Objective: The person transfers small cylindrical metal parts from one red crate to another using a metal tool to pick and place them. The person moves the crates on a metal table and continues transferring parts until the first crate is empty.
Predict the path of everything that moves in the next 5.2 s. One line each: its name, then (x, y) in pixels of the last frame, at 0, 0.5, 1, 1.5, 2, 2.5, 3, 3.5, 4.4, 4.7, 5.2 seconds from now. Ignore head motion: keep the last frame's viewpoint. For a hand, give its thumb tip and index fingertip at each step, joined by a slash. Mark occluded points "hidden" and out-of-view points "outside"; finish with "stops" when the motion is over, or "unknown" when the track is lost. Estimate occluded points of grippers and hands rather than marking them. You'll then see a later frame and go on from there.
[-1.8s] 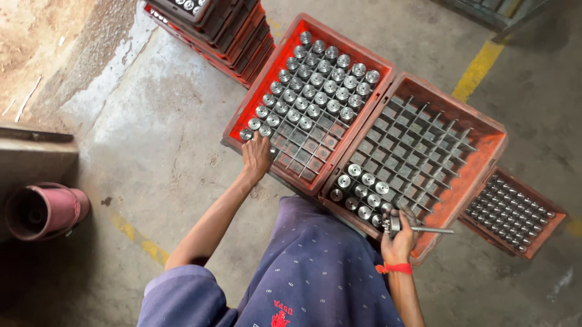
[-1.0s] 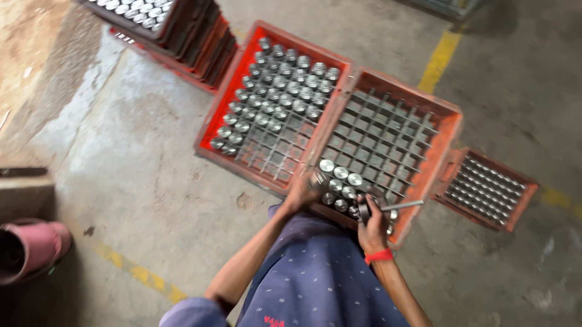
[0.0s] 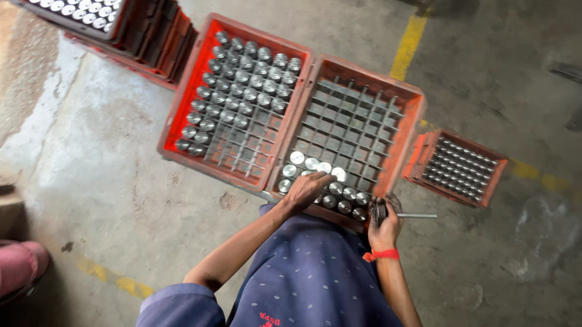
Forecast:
metal gauge tool with rod handle: (387, 213) (367, 204) (358, 210) (352, 200) (398, 210) (382, 217) (365, 213) (351, 193) (398, 221) (390, 224) (366, 211)
cylindrical metal part: (207, 124) (207, 124) (208, 132) (332, 205) (345, 191) (352, 178) stops
cylindrical metal part: (202, 137) (202, 137) (202, 137) (202, 137) (202, 137) (202, 137) (194, 140) (319, 194) (365, 188) (365, 183) (365, 183)
left hand: (321, 185)/(332, 178) (215, 136)/(202, 114) (226, 142)/(213, 128) (333, 214)/(333, 200) (340, 205)/(349, 188) (257, 164)/(258, 146) (207, 144)/(196, 133) (323, 203)/(324, 190) (345, 194)/(357, 187) (259, 161)/(259, 151) (203, 155)/(192, 144)
right hand: (387, 200)/(390, 193) (364, 191)/(365, 186) (354, 197)/(353, 191) (352, 185)/(353, 178) (396, 196)/(400, 189) (380, 204)/(382, 198) (361, 199)/(361, 194) (348, 181)/(349, 175) (397, 208)/(400, 202) (388, 210)/(386, 204) (363, 199)/(364, 195)

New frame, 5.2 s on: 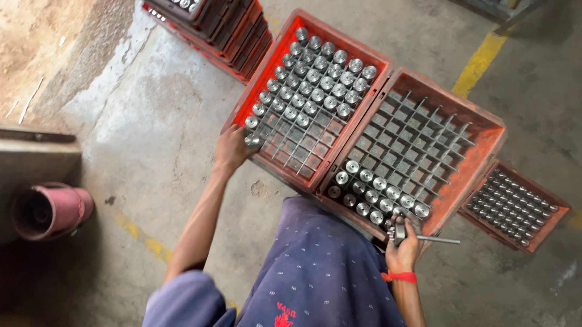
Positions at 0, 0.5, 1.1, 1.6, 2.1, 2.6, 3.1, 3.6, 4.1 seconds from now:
metal gauge tool with rod handle: (407, 233) (390, 216) (414, 223) (413, 231) (403, 222) (387, 208) (388, 218) (417, 224) (405, 224)
cylindrical metal part: (252, 140) (348, 193) (373, 215) (358, 152) stops
cylindrical metal part: (252, 122) (252, 122) (252, 122) (252, 122) (250, 120) (341, 181) (375, 220) (363, 142) (367, 138)
left hand: (257, 146)/(249, 133) (345, 199)/(350, 184) (369, 223)/(371, 207) (327, 162)/(339, 149) (257, 124)/(247, 111) (343, 189)/(343, 179) (373, 235)/(372, 219) (349, 152)/(366, 137) (248, 137)/(235, 126)
right hand: (407, 221)/(408, 217) (389, 203)/(391, 198) (414, 209)/(414, 205) (415, 219)/(417, 214) (402, 211)/(404, 205) (385, 196)/(387, 192) (389, 204)/(389, 200) (419, 210)/(422, 204) (405, 211)/(406, 206)

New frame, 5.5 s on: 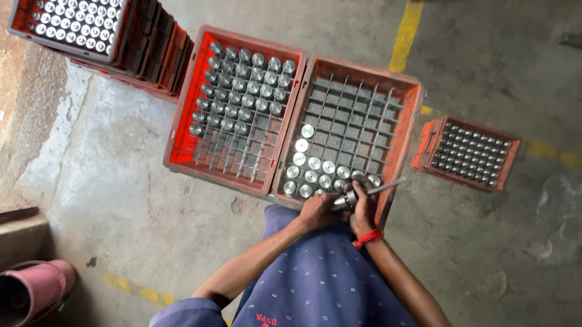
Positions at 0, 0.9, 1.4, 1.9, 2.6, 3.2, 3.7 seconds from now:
metal gauge tool with rod handle: (358, 195) (380, 198) (371, 200) (353, 185) (396, 191) (385, 207) (371, 204)
cylindrical metal part: (339, 203) (312, 115) stops
cylindrical metal part: (241, 128) (241, 128) (244, 128) (320, 182) (321, 136) (319, 102) (319, 102)
left hand: (345, 217)/(343, 200) (293, 132)/(301, 120) (257, 133)/(244, 124) (327, 190)/(322, 180) (326, 149)/(322, 131) (242, 129)/(243, 115) (206, 135)/(192, 124)
right hand: (354, 183)/(354, 180) (379, 185)/(380, 180) (368, 189)/(368, 183) (347, 180)/(345, 173) (395, 177)/(397, 170) (381, 193)/(381, 187) (367, 191)/(366, 185)

